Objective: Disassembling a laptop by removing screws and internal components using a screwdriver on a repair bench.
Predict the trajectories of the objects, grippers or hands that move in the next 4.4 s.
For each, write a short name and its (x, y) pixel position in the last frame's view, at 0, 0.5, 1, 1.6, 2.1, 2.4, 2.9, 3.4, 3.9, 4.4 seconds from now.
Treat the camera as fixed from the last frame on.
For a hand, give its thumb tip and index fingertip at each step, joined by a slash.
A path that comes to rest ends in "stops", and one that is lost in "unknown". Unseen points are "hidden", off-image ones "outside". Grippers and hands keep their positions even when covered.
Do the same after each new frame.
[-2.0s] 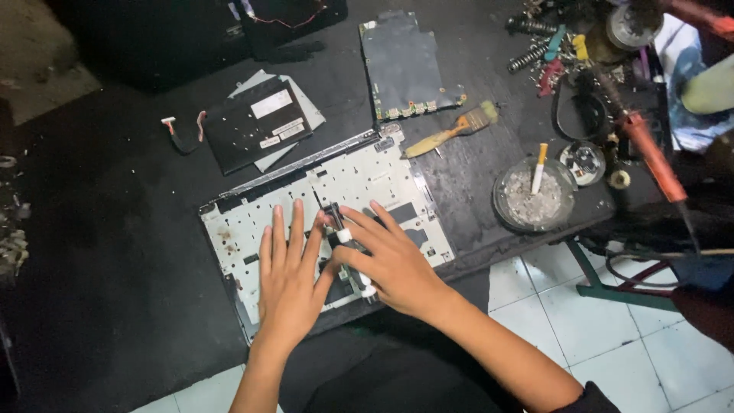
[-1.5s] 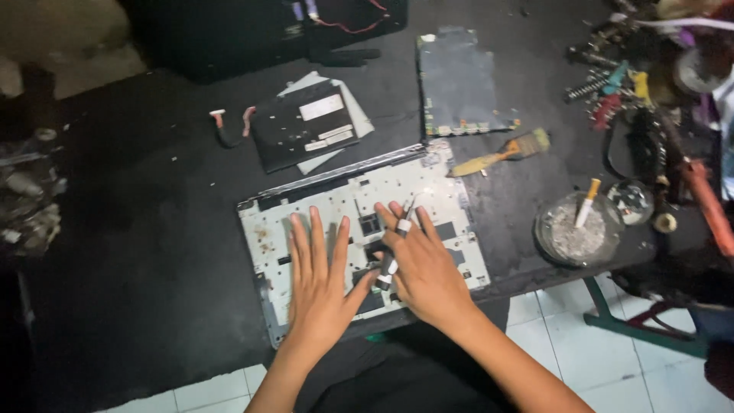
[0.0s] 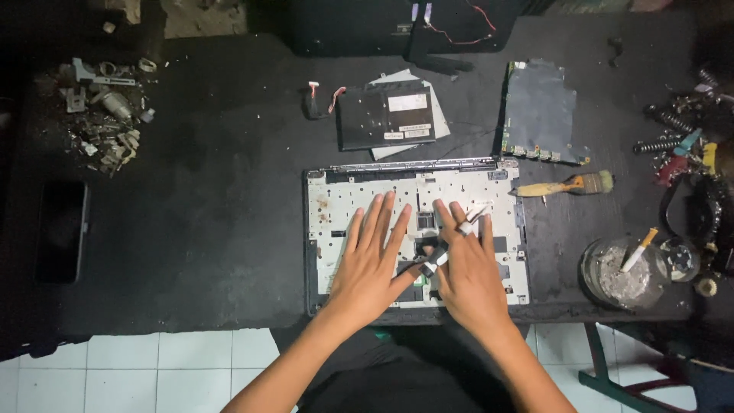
black and white screwdriver: (450, 247) (475, 255) (453, 244) (458, 239) (457, 241) (457, 241) (455, 244) (457, 240) (468, 255) (621, 152)
left hand: (424, 267)/(413, 206) (424, 266)/(416, 212) (421, 270)/(420, 218) (354, 112)/(353, 111) (369, 113)/(366, 111) (373, 120)/(369, 116) (367, 126)/(361, 123) (367, 122)/(363, 120) (386, 137)/(385, 135) (404, 282)/(407, 237)
right hand: (430, 258)/(434, 239) (443, 250)/(453, 232) (427, 256)/(438, 239) (450, 262)/(446, 210) (450, 261)/(446, 211) (451, 260)/(444, 216) (432, 252)/(440, 234) (440, 255)/(443, 237) (437, 256)/(446, 248) (566, 142)/(610, 139)

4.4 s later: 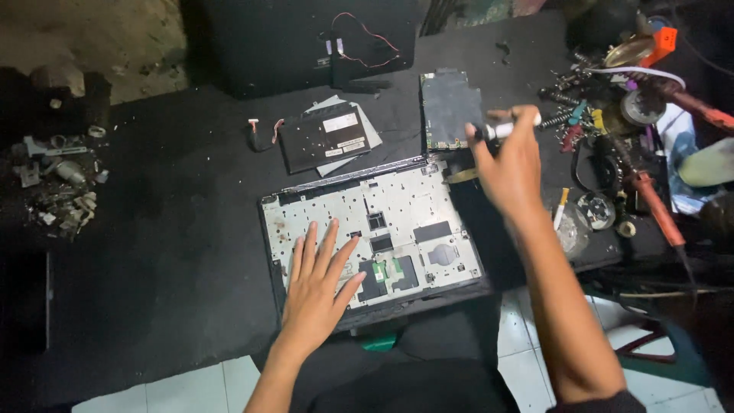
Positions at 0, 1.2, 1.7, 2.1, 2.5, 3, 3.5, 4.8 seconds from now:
black and white screwdriver: (512, 127) (507, 181) (474, 220) (489, 178) (491, 167) (469, 197) (475, 197) (437, 174)
laptop motherboard: (451, 110) (429, 150) (402, 204) stops
wooden-handled paintbrush: (461, 176) (461, 176) (461, 176) (470, 175) (473, 167) (505, 174) stops
left hand: (363, 277)/(358, 237) (361, 271)/(360, 240) (384, 245)/(363, 202) (377, 237)/(363, 204) (377, 231)/(363, 201) (380, 232)/(368, 204) (380, 233)/(368, 205) (379, 225)/(372, 205)
right hand: (468, 128)/(502, 118) (469, 171)/(485, 163) (468, 238)/(451, 216) (491, 193)/(478, 171) (495, 183)/(488, 164) (435, 205)/(458, 192) (444, 195)/(466, 186) (445, 179)/(439, 166)

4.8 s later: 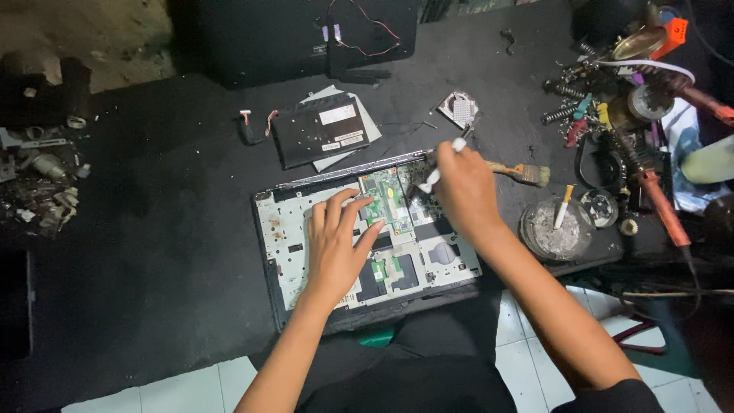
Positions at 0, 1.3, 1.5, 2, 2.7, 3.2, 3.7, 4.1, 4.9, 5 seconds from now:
black and white screwdriver: (439, 170) (451, 179) (452, 181) (449, 179) (436, 183) (439, 182) (499, 293) (496, 318) (553, 308) (556, 299)
left hand: (380, 225)/(372, 203) (425, 151)/(417, 150) (429, 151)/(417, 154) (431, 153)/(416, 152) (429, 150)/(413, 154) (399, 152)/(411, 150) (294, 130)/(297, 130) (306, 139)/(303, 138) (354, 184)/(365, 186) (388, 227)/(404, 224)
right hand: (446, 175)/(441, 162) (454, 187)/(440, 171) (457, 190)/(441, 169) (453, 184)/(438, 167) (449, 185)/(436, 181) (450, 189)/(434, 166) (468, 281)/(488, 291) (470, 309)/(484, 319) (518, 304)/(507, 284) (531, 295)/(506, 284)

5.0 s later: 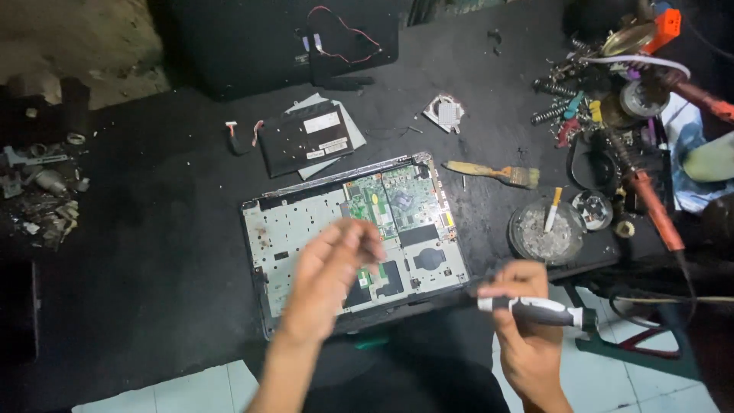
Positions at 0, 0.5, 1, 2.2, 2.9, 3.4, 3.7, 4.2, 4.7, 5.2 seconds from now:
black and white screwdriver: (530, 309) (521, 335) (515, 333) (590, 158) (563, 265) (593, 265) (591, 285) (565, 307) (550, 311) (548, 286)
glass ashtray with cigarette: (545, 233) (545, 233) (545, 233) (545, 233) (545, 233) (551, 229) (552, 230) (522, 163) (517, 99) (502, 100)
left hand: (357, 236)/(374, 233) (406, 290)/(414, 296) (410, 292)/(430, 292) (420, 247)/(413, 197) (439, 240)/(441, 213) (537, 266)/(553, 201) (543, 265)/(570, 193) (532, 212)/(522, 117) (529, 132)/(517, 57) (517, 134)/(500, 61)
right hand: (504, 304)/(482, 292) (482, 327)/(572, 319) (467, 324)/(491, 301) (552, 154)/(655, 160) (567, 263)/(591, 237) (597, 265)/(631, 248) (591, 287)/(632, 261) (558, 312)/(600, 277) (540, 313)/(587, 285) (532, 283)/(588, 265)

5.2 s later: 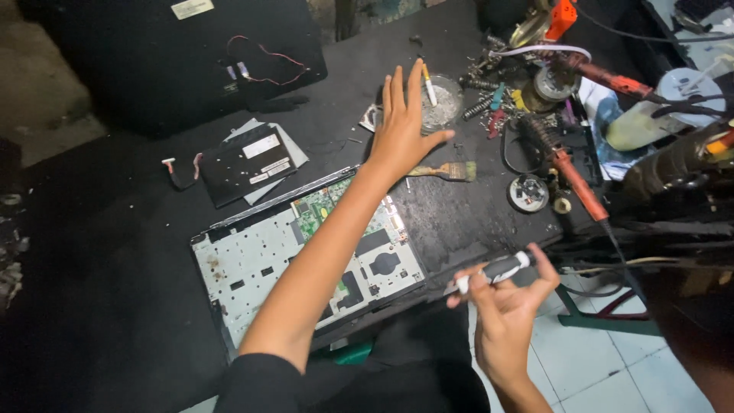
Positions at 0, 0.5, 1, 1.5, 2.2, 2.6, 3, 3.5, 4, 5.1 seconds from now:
black and white screwdriver: (491, 273) (413, 140) (405, 148) (401, 147) (388, 146) (385, 147) (384, 146) (385, 151) (381, 149) (389, 149)
left hand: (450, 131)/(419, 66) (348, 254)/(336, 213) (354, 245)/(344, 212) (369, 240)/(360, 202) (369, 240)/(361, 204) (368, 240)/(359, 203) (367, 240)/(359, 204) (367, 240)/(360, 205) (368, 241)/(360, 204) (241, 156)/(238, 147)
right hand: (474, 273)/(524, 247) (397, 144)/(455, 116) (386, 153)/(423, 128) (388, 155)/(419, 131) (374, 156)/(402, 123) (379, 158)/(399, 125) (369, 163)/(398, 127) (370, 160)/(397, 128) (373, 161)/(389, 130) (379, 161)/(399, 131)

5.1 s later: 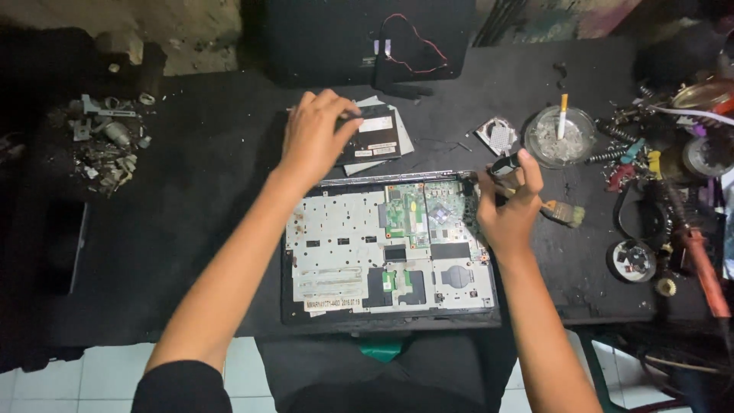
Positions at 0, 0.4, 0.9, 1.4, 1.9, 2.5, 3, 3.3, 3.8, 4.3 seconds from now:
black and white screwdriver: (502, 168) (501, 164) (499, 164) (563, 224) (511, 356) (493, 369) (451, 174) (421, 152) (408, 163) (400, 165)
left hand: (359, 127)/(361, 118) (351, 127)/(348, 123) (358, 122)/(354, 122) (386, 269)/(398, 268) (392, 311)/(406, 315) (395, 308)/(409, 303) (396, 265)/(395, 246) (403, 257)/(392, 219) stops
right hand: (484, 175)/(524, 153) (480, 174)/(520, 150) (480, 177)/(517, 154) (513, 210)/(628, 212) (538, 366)/(468, 331) (422, 350)/(460, 325) (430, 173)/(491, 160) (409, 165)/(441, 135) (393, 179)/(421, 146) (390, 179)/(412, 145)

